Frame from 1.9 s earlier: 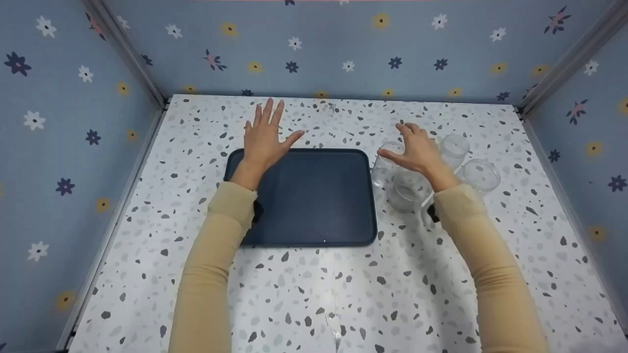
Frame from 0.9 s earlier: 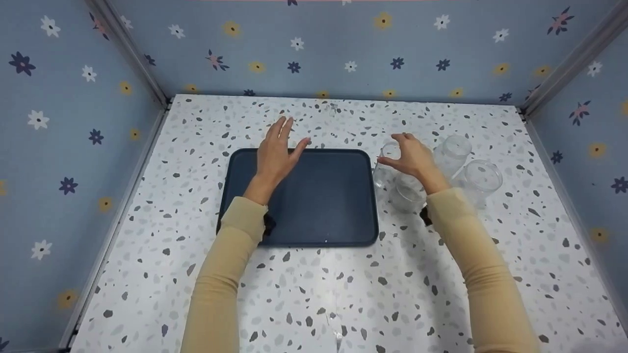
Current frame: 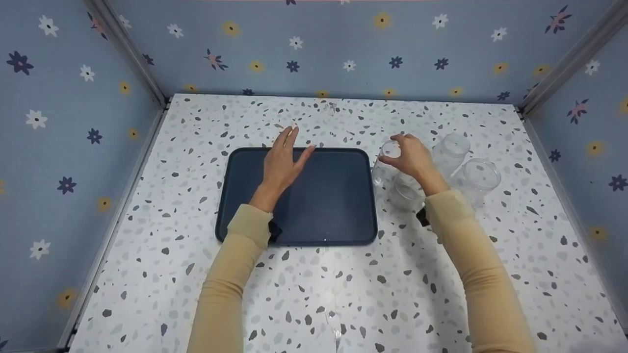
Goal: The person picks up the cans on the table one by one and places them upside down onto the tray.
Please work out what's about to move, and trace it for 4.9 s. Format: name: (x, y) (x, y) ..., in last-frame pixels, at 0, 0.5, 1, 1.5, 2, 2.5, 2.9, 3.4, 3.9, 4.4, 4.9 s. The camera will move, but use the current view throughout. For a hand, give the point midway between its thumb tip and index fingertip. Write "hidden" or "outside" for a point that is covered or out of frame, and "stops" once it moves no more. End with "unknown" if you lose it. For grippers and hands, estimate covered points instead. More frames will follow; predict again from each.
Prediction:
slim clear plastic can: (386, 164) (383, 161) (375, 163) (368, 163) (355, 166) (346, 173) (344, 175) (343, 177) (341, 178) (334, 176) (322, 173)
right hand: (379, 145) (378, 141) (373, 145) (375, 147) (370, 153) (362, 161) (362, 164) (363, 166) (360, 165) (360, 168) (365, 171)

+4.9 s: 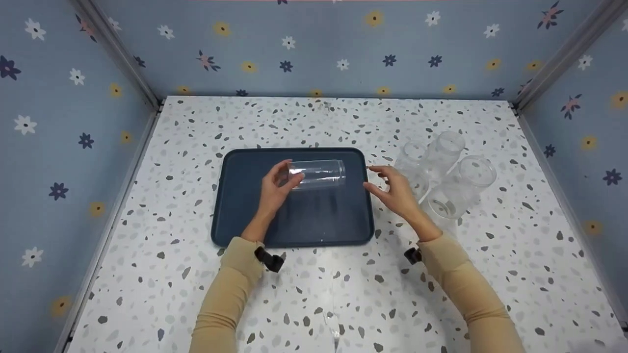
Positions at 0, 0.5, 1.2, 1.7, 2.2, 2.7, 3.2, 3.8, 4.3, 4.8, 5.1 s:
slim clear plastic can: (317, 174) (301, 171) (280, 167) (266, 165) (252, 162) (243, 160) stops
left hand: (290, 164) (276, 160) (262, 153) (248, 147) (235, 145) (227, 142) (228, 139) (234, 139) (238, 139) (239, 137) (241, 133)
right hand: (360, 171) (372, 168) (388, 170) stops

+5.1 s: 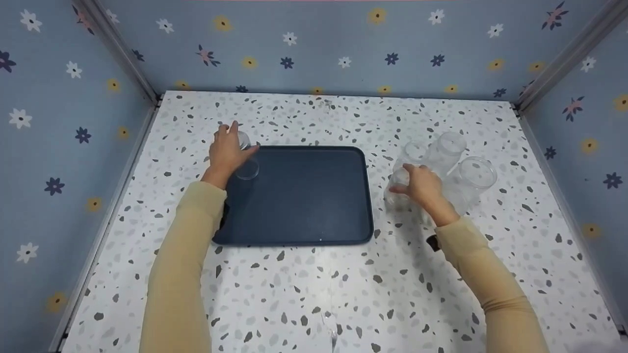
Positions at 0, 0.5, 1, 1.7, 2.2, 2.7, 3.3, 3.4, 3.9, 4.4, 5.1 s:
wide clear plastic can: (402, 187) (402, 187) (396, 188) (380, 170) (370, 167) (359, 170) (351, 176) (350, 177) (342, 180) (340, 180) (335, 177)
left hand: (240, 130) (239, 120) (254, 123) (265, 132) (276, 138) (285, 143) (304, 158) (307, 160) (314, 166) stops
right hand: (390, 173) (390, 172) (387, 171) (380, 156) (377, 154) (370, 158) (362, 163) (361, 164) (352, 167) stops

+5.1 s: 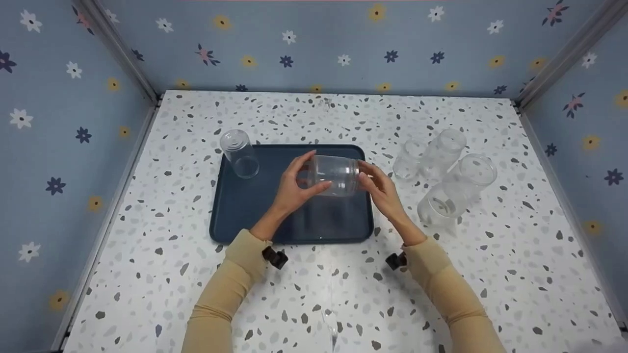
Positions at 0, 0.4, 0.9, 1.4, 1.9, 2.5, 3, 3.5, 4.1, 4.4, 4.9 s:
wide clear plastic can: (335, 176) (321, 175) (310, 172) (303, 169) (298, 166) (293, 163) stops
left hand: (314, 164) (307, 163) (301, 158) (299, 153) (297, 150) (294, 147) (295, 147) (296, 147) (297, 149) (298, 148) (299, 139)
right hand: (353, 165) (359, 168) (375, 175) (398, 177) (416, 183) (423, 188) (426, 190) stops

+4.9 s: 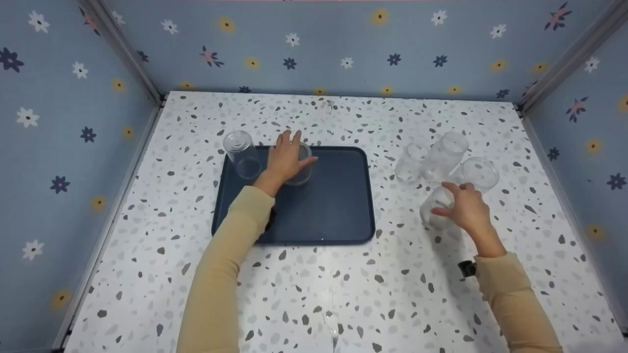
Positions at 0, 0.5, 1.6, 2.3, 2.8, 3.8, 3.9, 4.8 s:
wide clear plastic can: (441, 208) (437, 205) (399, 176) (383, 175) (371, 178) (362, 178) (361, 177) (355, 172)
left hand: (302, 140) (303, 135) (312, 141) (328, 155) (335, 162) (338, 163) (337, 163) (339, 156)
right hand: (431, 192) (428, 190) (400, 165) (390, 166) (380, 168) (373, 166) (372, 165) (384, 149)

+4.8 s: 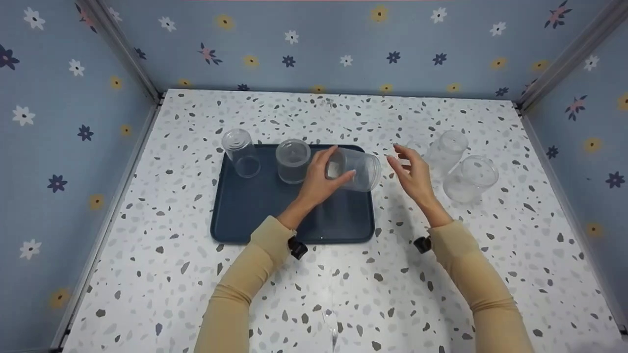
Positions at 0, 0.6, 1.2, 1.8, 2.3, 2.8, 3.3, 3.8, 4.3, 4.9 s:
wide clear plastic can: (354, 171) (354, 167) (350, 164) (346, 163) stops
right hand: (384, 147) (389, 139) (395, 138) (397, 138) (400, 138) stops

